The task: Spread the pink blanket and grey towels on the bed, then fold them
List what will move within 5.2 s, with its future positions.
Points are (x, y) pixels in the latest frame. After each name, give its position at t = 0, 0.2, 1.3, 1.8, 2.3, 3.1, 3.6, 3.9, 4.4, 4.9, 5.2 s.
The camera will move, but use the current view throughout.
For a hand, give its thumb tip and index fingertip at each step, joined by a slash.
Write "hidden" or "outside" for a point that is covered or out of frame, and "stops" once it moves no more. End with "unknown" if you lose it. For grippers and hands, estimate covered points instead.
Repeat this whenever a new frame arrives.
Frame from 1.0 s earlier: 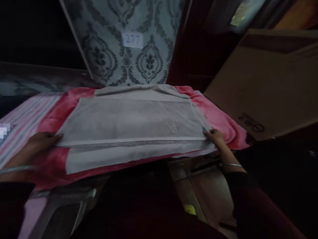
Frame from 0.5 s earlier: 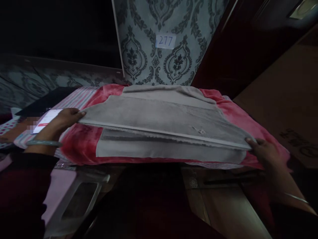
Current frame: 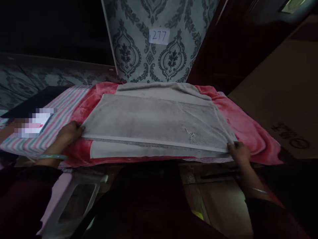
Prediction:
left hand: (84, 125)/(80, 126) (126, 133)/(126, 127) (157, 116)/(157, 107) unknown
right hand: (227, 140)/(229, 142) (191, 142)/(189, 138) (161, 116)/(161, 107) (198, 111)/(198, 107) (183, 107)/(182, 103) unknown

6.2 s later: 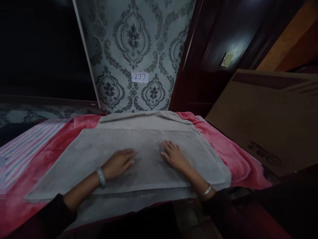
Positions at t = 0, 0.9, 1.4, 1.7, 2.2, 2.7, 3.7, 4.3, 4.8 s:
small grey towel: (139, 157) (154, 159) (153, 161) (156, 162) (158, 160) (162, 158) (162, 157) stops
left hand: (132, 162)/(137, 153) (70, 160)/(65, 156) (71, 157)/(70, 159) (122, 139)/(126, 134) (117, 148)/(117, 145) (120, 155)/(119, 150) (122, 158)/(123, 149) (145, 137)/(146, 131) (150, 136)/(148, 130)
right hand: (160, 152)/(160, 143) (145, 149)/(145, 141) (150, 149)/(149, 144) (148, 138)/(141, 140) (142, 145)/(141, 140) (152, 147)/(150, 141) (157, 149)/(156, 142) (140, 156)/(144, 144) (156, 175)/(153, 161)

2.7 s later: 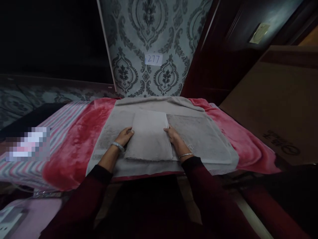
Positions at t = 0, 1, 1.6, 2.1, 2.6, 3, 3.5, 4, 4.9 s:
small grey towel: (171, 137) (172, 137) (173, 135) (173, 135) (173, 135) (170, 135) (172, 132) (160, 132) (161, 135)
left hand: (135, 131)/(133, 128) (136, 135)/(136, 127) (156, 118)/(157, 113) (160, 118)/(159, 113) (172, 123)/(170, 117) (161, 124)/(163, 118) (158, 123)/(157, 122) (153, 120)/(152, 121) (150, 123)/(151, 114)
right hand: (162, 127)/(161, 122) (167, 129)/(166, 124) (152, 134)/(155, 124) (165, 149)/(163, 138) (203, 132)/(204, 126) (209, 132)/(213, 128) (207, 116)/(202, 113) (152, 142)/(150, 134) (150, 154)/(144, 146)

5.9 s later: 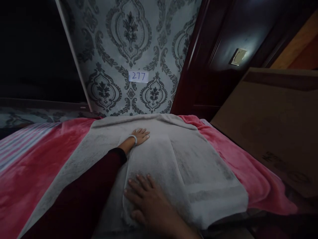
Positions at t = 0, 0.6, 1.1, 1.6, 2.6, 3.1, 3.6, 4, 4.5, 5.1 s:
small grey towel: (147, 173) (147, 173) (147, 173) (147, 173) (148, 219) (152, 212) (140, 197) (132, 186) stops
left hand: (148, 137)/(150, 134) (150, 168)/(155, 156) (145, 191)/(150, 172) (132, 222)/(139, 193) outside/(164, 232) unknown
right hand: (128, 219)/(121, 193) (122, 230)/(116, 204) (156, 226)/(148, 201) (173, 222)/(167, 199) outside/(176, 228) (185, 235)/(182, 210) unknown

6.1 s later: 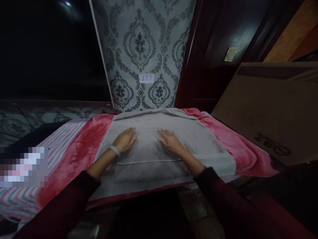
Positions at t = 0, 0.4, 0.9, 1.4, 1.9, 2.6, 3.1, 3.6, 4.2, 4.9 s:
small grey towel: (149, 153) (149, 153) (151, 153) (151, 152) (148, 126) (147, 150) (147, 150) (147, 150) (144, 151) (143, 148)
left hand: (135, 138)/(135, 130) (147, 141)/(144, 134) (132, 138)/(128, 133) (132, 137)/(128, 135) (116, 135)/(116, 129) (145, 142)/(144, 134) (135, 136)/(131, 132) (147, 154)/(147, 143) (118, 147)/(116, 143) (122, 137)/(120, 132)
right hand: (160, 140)/(157, 132) (153, 139)/(154, 133) (168, 138)/(172, 132) (171, 135)/(173, 137) (181, 132)/(178, 129) (146, 141)/(147, 133) (158, 141)/(161, 134) (154, 154)/(154, 143) (172, 148)/(174, 140) (169, 137)/(170, 129)

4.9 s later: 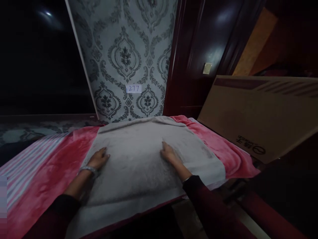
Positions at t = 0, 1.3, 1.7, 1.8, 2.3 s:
left hand: (109, 152)/(107, 146) (110, 153)/(106, 149) (111, 152)/(107, 153) (111, 154)/(107, 154) (111, 160)/(106, 157)
right hand: (161, 147)/(161, 138) (161, 149)/(162, 143) (160, 148)/(160, 146) (161, 150)/(161, 148) (163, 154)/(163, 152)

